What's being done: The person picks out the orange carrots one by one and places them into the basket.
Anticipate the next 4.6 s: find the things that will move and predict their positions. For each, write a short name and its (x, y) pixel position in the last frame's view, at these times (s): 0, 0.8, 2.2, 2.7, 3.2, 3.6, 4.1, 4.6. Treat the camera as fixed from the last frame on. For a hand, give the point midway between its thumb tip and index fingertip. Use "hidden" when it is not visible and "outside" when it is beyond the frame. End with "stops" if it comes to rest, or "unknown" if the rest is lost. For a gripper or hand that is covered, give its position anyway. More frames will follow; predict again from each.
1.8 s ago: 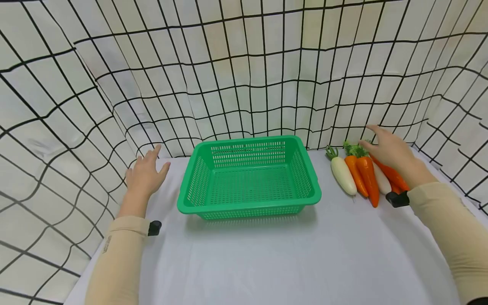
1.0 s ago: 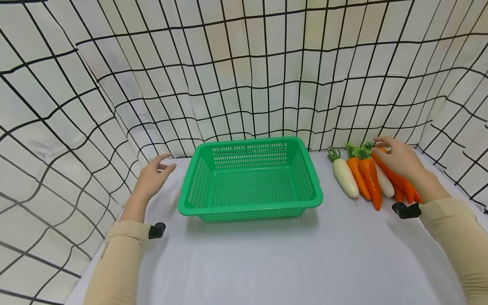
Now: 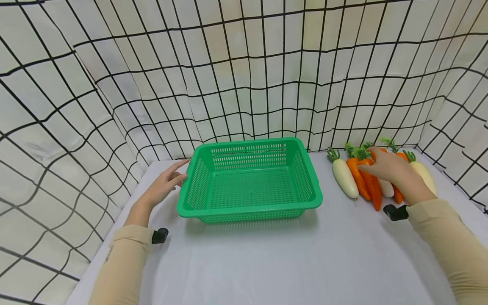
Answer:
orange carrot: (371, 181) (371, 181) (357, 154) (334, 149) (316, 146) (300, 145) (285, 150) (274, 159)
right hand: (353, 158) (357, 167) (344, 135) (321, 133) (304, 128) (288, 129) (273, 135) (263, 145)

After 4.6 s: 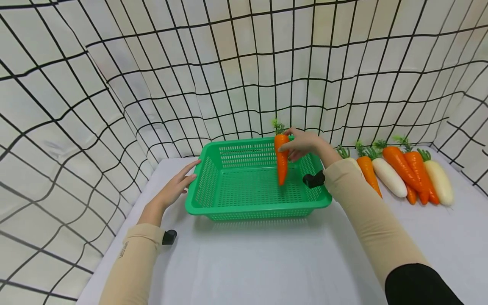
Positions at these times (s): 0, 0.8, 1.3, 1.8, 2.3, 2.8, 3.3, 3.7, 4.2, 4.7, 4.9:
orange carrot: (282, 158) (280, 174) (280, 179) stops
right hand: (271, 143) (270, 160) (271, 167) (270, 169) (271, 167) (275, 155) (300, 143) (332, 144) (370, 143) (382, 152) (381, 152)

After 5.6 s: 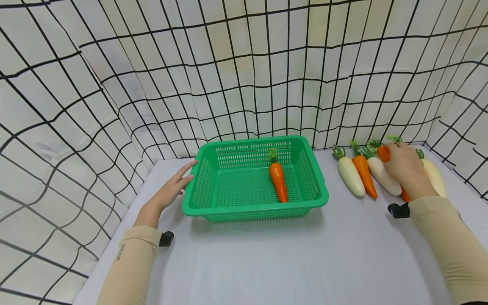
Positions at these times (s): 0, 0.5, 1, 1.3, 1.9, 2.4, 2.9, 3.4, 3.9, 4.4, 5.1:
orange carrot: (396, 165) (395, 165) (396, 166) (393, 161) (385, 153) (369, 148) (349, 143) (324, 139) (308, 137) (289, 142) (269, 157)
right hand: (376, 154) (377, 155) (377, 157) (378, 153) (374, 142) (358, 133) (338, 127) (313, 122) (297, 123) (276, 129) (255, 145)

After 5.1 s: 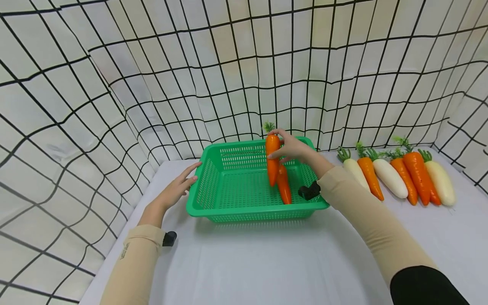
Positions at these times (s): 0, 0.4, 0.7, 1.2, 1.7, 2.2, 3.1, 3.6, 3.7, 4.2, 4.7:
orange carrot: (273, 158) (268, 166) (266, 170) (269, 173) (272, 179) (274, 183) stops
right hand: (259, 146) (253, 154) (252, 158) (256, 160) (260, 167) (262, 171) (265, 158) (278, 147) (287, 144) (322, 142) (349, 160)

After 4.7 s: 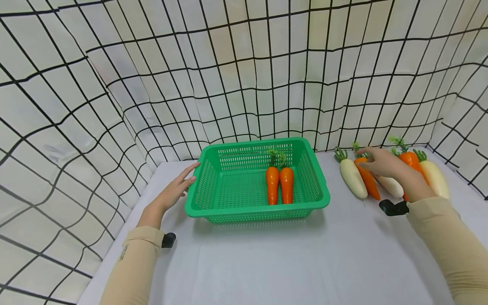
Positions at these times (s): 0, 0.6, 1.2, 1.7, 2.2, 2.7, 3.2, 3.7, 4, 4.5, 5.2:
lighter orange carrot: (368, 177) (368, 177) (366, 176) (366, 176) (367, 175) (367, 167) (370, 158) (357, 151) (340, 145) (316, 138) (288, 133)
right hand: (346, 160) (357, 171) (357, 172) (359, 171) (360, 172) (361, 164) (364, 160) (352, 154) (336, 147) (316, 137) (286, 132)

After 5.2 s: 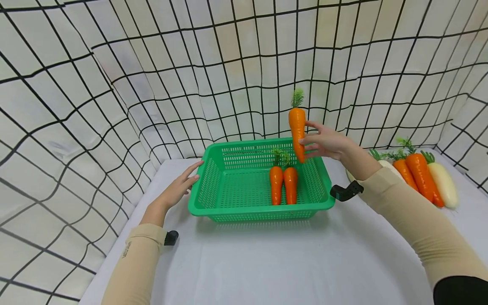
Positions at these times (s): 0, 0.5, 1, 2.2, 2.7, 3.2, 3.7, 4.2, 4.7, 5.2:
lighter orange carrot: (297, 133) (284, 138) (269, 149) (264, 163) (264, 168) (260, 174) (267, 182) stops
right hand: (291, 131) (273, 135) (259, 143) (253, 149) (250, 155) (247, 161) (253, 170) (254, 171) (255, 168) (260, 154)

